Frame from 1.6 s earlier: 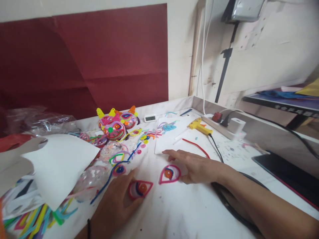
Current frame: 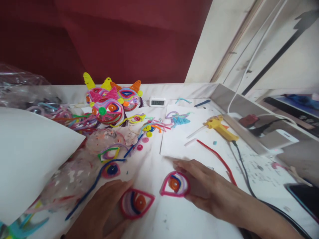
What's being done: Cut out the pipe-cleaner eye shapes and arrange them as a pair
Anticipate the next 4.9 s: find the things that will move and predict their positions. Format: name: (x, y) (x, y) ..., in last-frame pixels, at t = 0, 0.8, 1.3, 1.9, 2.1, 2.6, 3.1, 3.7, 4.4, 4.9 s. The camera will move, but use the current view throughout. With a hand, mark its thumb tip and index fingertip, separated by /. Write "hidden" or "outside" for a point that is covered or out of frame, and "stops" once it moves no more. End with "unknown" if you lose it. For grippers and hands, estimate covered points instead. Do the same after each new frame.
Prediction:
pink-rimmed pipe-cleaner eye with orange pupil: hidden (137, 203) (136, 204) (137, 204) (137, 204) (136, 205) (137, 205) (135, 206) (134, 191) (153, 180)
pink-rimmed pipe-cleaner eye with orange pupil: (175, 184) (175, 184) (175, 186) (177, 188) (177, 190) (176, 191) (177, 190) (177, 191) (177, 189) (178, 191)
right hand: (190, 192)/(177, 167) (190, 188)/(177, 165) (188, 193)/(174, 168) (191, 195)/(178, 164) (192, 192)/(178, 164) (189, 199)/(177, 170) stops

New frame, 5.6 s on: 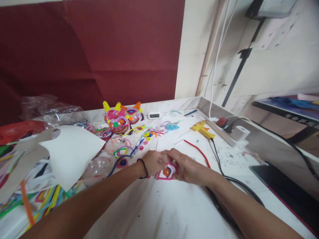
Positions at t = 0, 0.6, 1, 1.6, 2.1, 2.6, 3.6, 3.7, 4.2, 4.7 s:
pink-rimmed pipe-cleaner eye with orange pupil: (151, 173) (135, 173) (132, 174) (135, 178) (136, 180) (135, 178) (132, 175) stops
pink-rimmed pipe-cleaner eye with orange pupil: (166, 172) (150, 168) (150, 168) (154, 167) (158, 167) stops
left hand: (169, 165)/(167, 164) (133, 168)/(132, 169) (128, 170)/(129, 168) (131, 182)/(140, 171) (136, 189)/(131, 176) (133, 184)/(134, 164) (121, 183)/(130, 166) (122, 185)/(131, 166) stops
right hand: (175, 176)/(162, 155) (163, 168)/(153, 156) (154, 170)/(143, 158) (159, 170)/(149, 156) (162, 171)/(152, 158) (164, 171)/(153, 157) (173, 160)/(164, 148) (171, 164)/(160, 151) (165, 172)/(154, 157) (163, 170)/(158, 168)

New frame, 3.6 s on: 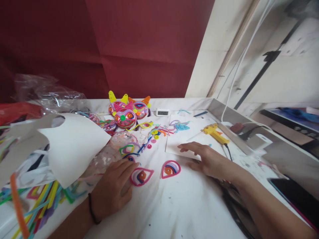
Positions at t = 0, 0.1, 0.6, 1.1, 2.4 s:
right hand: (188, 163)/(177, 149) (185, 167)/(173, 152) (178, 175)/(165, 158) (176, 173)/(169, 171) (176, 174)/(169, 169)

